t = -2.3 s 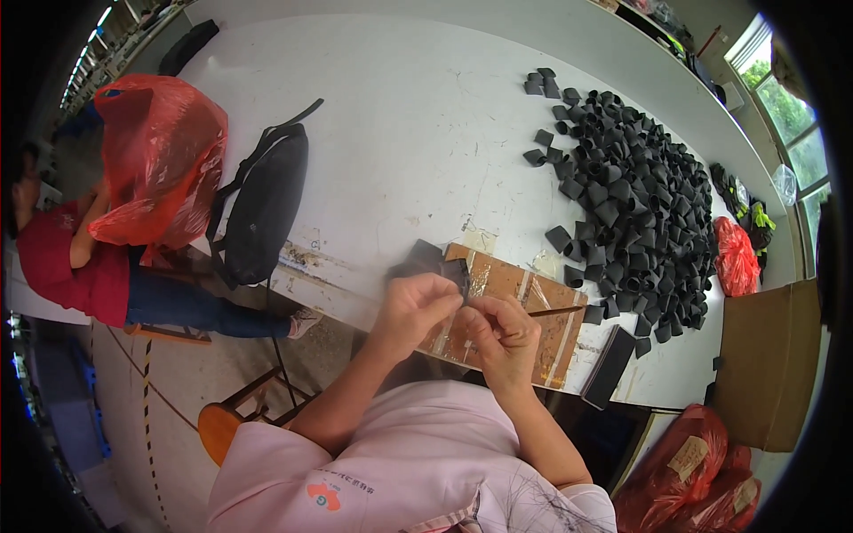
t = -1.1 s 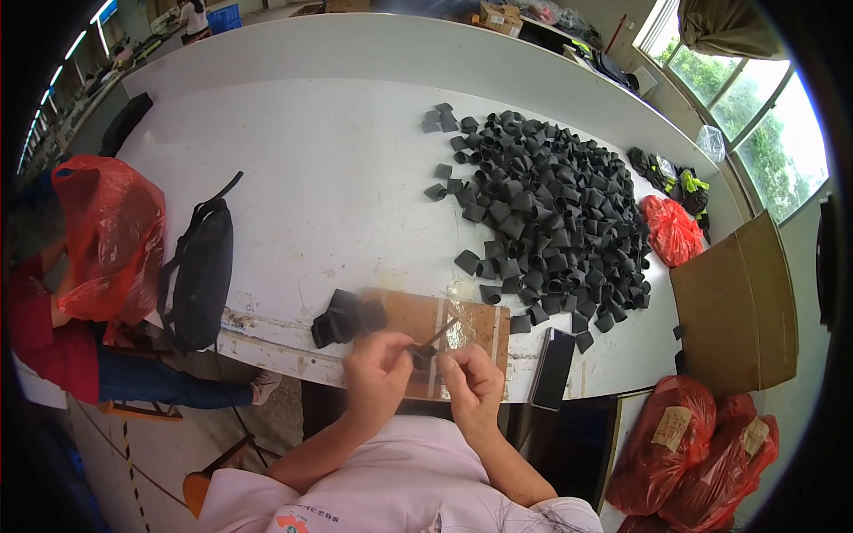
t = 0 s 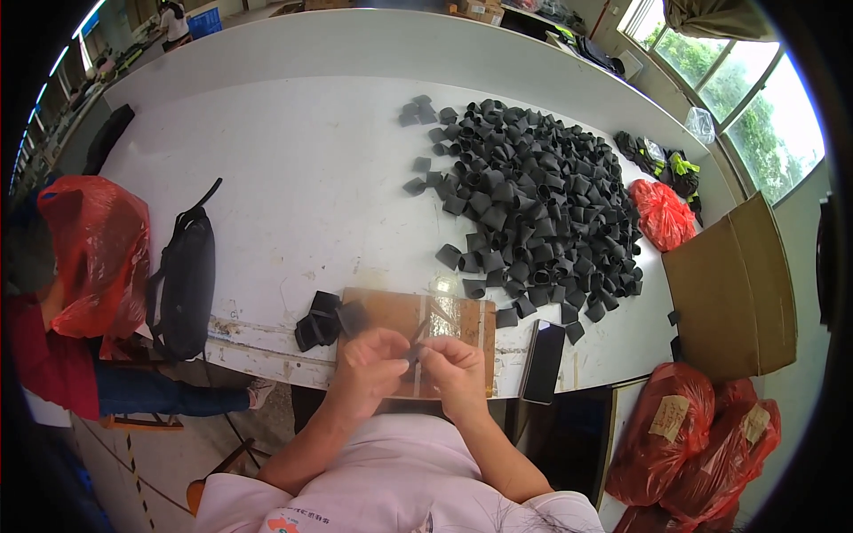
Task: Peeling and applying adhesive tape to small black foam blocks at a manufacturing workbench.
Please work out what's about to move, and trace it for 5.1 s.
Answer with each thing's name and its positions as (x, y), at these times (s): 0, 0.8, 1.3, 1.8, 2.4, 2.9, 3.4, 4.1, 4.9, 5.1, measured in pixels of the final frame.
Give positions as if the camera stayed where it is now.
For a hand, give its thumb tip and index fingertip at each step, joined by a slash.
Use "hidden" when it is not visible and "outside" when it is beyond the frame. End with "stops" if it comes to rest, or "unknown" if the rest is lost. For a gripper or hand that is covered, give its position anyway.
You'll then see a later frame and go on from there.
black fabric loop: (414, 353) (418, 324) (422, 333) (410, 327) (421, 324) (410, 330) (419, 333) (406, 321) (445, 296) hidden
left hand: (403, 363)/(402, 348) (393, 320)/(410, 298) (403, 341)/(411, 327) (398, 343)/(403, 315) (410, 328)/(413, 303) (385, 324)/(411, 300) (400, 317)/(396, 286) (377, 310)/(384, 311) (378, 312)/(367, 303) (375, 328)/(362, 312)
right hand: (421, 351)/(418, 346) (437, 309)/(436, 326) (436, 315)/(431, 328) (442, 305)/(433, 323) (439, 321)/(438, 319) (428, 317)/(424, 327) (433, 318)/(432, 318) (428, 336)/(433, 319) (449, 306)/(451, 313) (497, 264)/(465, 277)

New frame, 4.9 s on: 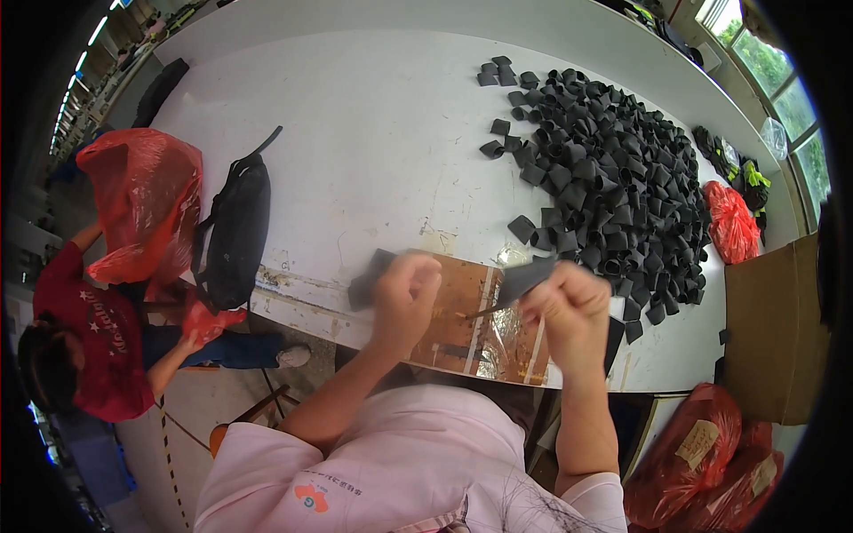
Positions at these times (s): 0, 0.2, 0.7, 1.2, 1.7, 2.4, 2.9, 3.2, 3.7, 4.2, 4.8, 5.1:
black fabric loop: hidden hidden (457, 313) (477, 350) (481, 364) (471, 359) (490, 329) (503, 328) (511, 327) (513, 303) (500, 306) (505, 317)
left hand: (443, 281)/(433, 270) (436, 295)/(424, 276) (440, 307)/(448, 306) (470, 346)/(477, 348) (477, 354)/(484, 351) (462, 354)/(463, 348) (478, 329)/(478, 320) (494, 338)/(499, 324) (493, 327)/(496, 307) (493, 289)/(500, 276) (490, 301)/(492, 287) (497, 314)/(508, 282)
right hand: (527, 291)/(528, 298) (582, 251)/(544, 258) (478, 354)/(474, 347) (490, 356)/(491, 336) (498, 352)/(497, 351) (485, 345)/(488, 337) (497, 339)/(499, 329) (512, 329)/(516, 328) (526, 320)/(519, 328) (530, 296)/(520, 291) (520, 289)/(512, 298) (482, 337)/(514, 301)

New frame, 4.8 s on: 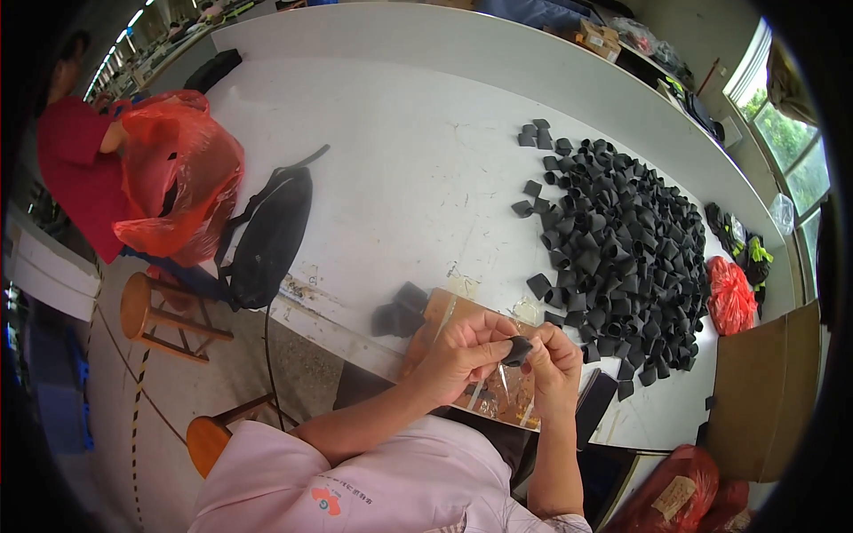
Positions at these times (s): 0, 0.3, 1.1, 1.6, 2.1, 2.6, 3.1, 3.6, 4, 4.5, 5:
black fabric loop: (516, 350) (521, 360) (517, 353) (506, 341) (511, 352) (497, 349) (527, 354) (514, 353) (517, 353) (618, 291) hidden
left hand: (509, 345)/(512, 334) (514, 357)/(529, 330) (516, 356)/(524, 344) (479, 329)/(491, 325) (493, 347)/(498, 341) (477, 336)/(482, 336) (519, 354)/(523, 342) (509, 348)/(508, 344) (509, 344)/(510, 341) (402, 320)/(392, 299) (388, 342)/(402, 337)
right hand: (535, 338)/(526, 345) (497, 375)/(530, 348) (515, 354)/(520, 351) (517, 362)/(527, 348) (529, 363)/(538, 355) (509, 358)/(516, 353) (515, 364)/(520, 353) (514, 361)/(521, 354) (517, 366)/(521, 347) (617, 304)/(587, 301) (468, 382)/(457, 384)

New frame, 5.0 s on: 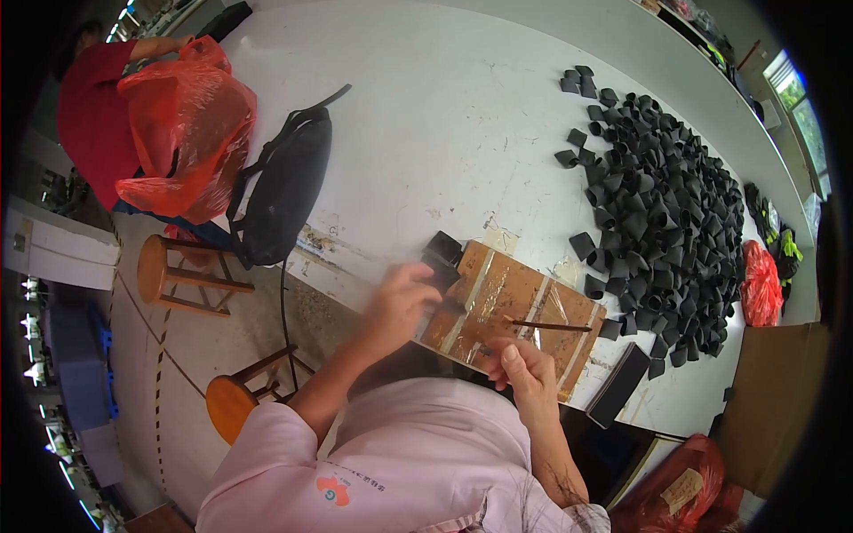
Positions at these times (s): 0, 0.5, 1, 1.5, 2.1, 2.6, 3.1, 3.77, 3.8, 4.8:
black fabric loop: (441, 301) (514, 348) (543, 348) (547, 336) (543, 352) (561, 323) (548, 327) (552, 313) stops
left hand: (417, 298)/(433, 293) (496, 351)/(497, 342) (535, 351)/(530, 347) (541, 343)/(546, 330) (535, 350)/(537, 337) (549, 305)/(559, 291) (546, 307)/(552, 298) (528, 291)/(534, 289) (526, 292)/(531, 289) (530, 306)/(531, 302)
right hand: (505, 348)/(492, 348) (524, 346)/(527, 327) (543, 351)/(547, 355) (551, 337)/(553, 336) (561, 338)/(551, 349) (585, 314)/(573, 329) (563, 316)/(551, 327) (550, 336)/(578, 310) (552, 334)/(577, 310) (549, 331)/(561, 316)

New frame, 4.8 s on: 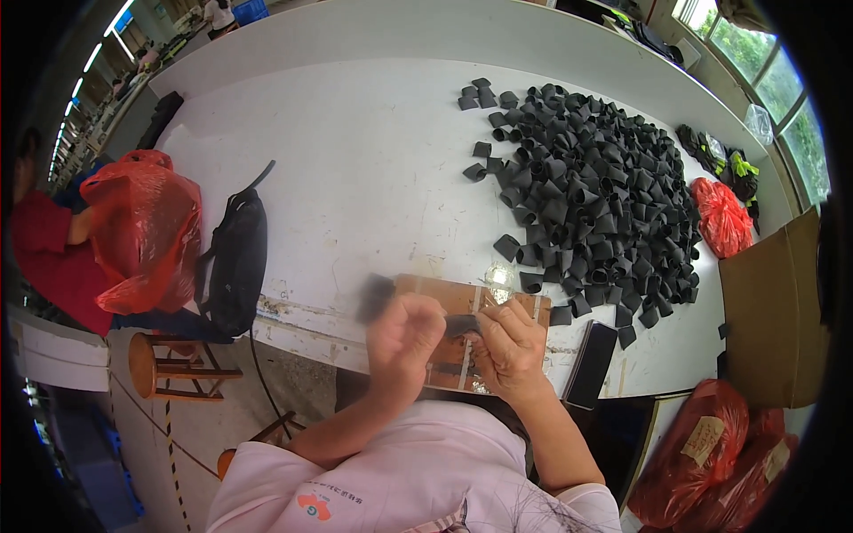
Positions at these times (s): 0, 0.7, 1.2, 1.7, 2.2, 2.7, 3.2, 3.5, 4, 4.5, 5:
black fabric loop: (461, 325) (468, 321) (474, 323) (466, 321) (482, 315) hidden hidden hidden hidden hidden hidden
black fabric loop: (378, 289) (378, 289) (378, 289) (378, 289) (378, 289) (383, 290) (479, 362) (477, 361) (472, 344) (485, 350) (471, 349)
left hand: (435, 319)/(437, 315) (462, 322)/(468, 314) (461, 320)/(465, 314) (465, 326)/(467, 327) (418, 300)/(416, 291) (369, 285)/(363, 288) (456, 361)/(462, 351) (464, 362)/(464, 357) (458, 342)/(459, 335) (469, 346)/(469, 337) (448, 341)/(455, 329)
right hand: (472, 336)/(474, 320) (475, 331)/(474, 315) (472, 326)/(478, 320) (477, 330)/(480, 317) (488, 322)/(496, 318) (476, 351)/(477, 351) (487, 345)/(475, 349) (481, 350)/(472, 351) (475, 351)/(476, 345) (498, 349)/(491, 351) (489, 326)/(484, 344)

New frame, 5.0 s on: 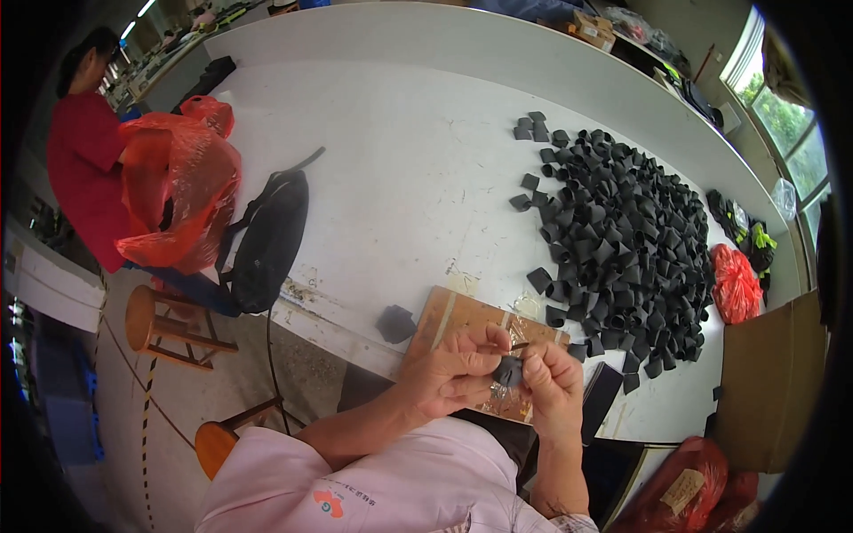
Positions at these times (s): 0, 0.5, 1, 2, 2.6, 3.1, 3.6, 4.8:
black fabric loop: (508, 370) (512, 351) (519, 352) (509, 349) (508, 349) (509, 345) (509, 344) (522, 355)
left hand: (492, 359)/(500, 350) (498, 344)/(510, 325) (500, 342)/(504, 338) (482, 343)/(484, 340) (484, 340)/(485, 337) (482, 337)/(481, 335) (485, 336)/(481, 336) (511, 355)/(520, 341)
right hand: (531, 352)/(522, 368) (524, 337)/(517, 354) (497, 368)/(527, 338) (515, 362)/(521, 349) (511, 359)/(519, 342) (529, 357)/(529, 337) (525, 353)/(525, 332) (512, 370)/(523, 346)

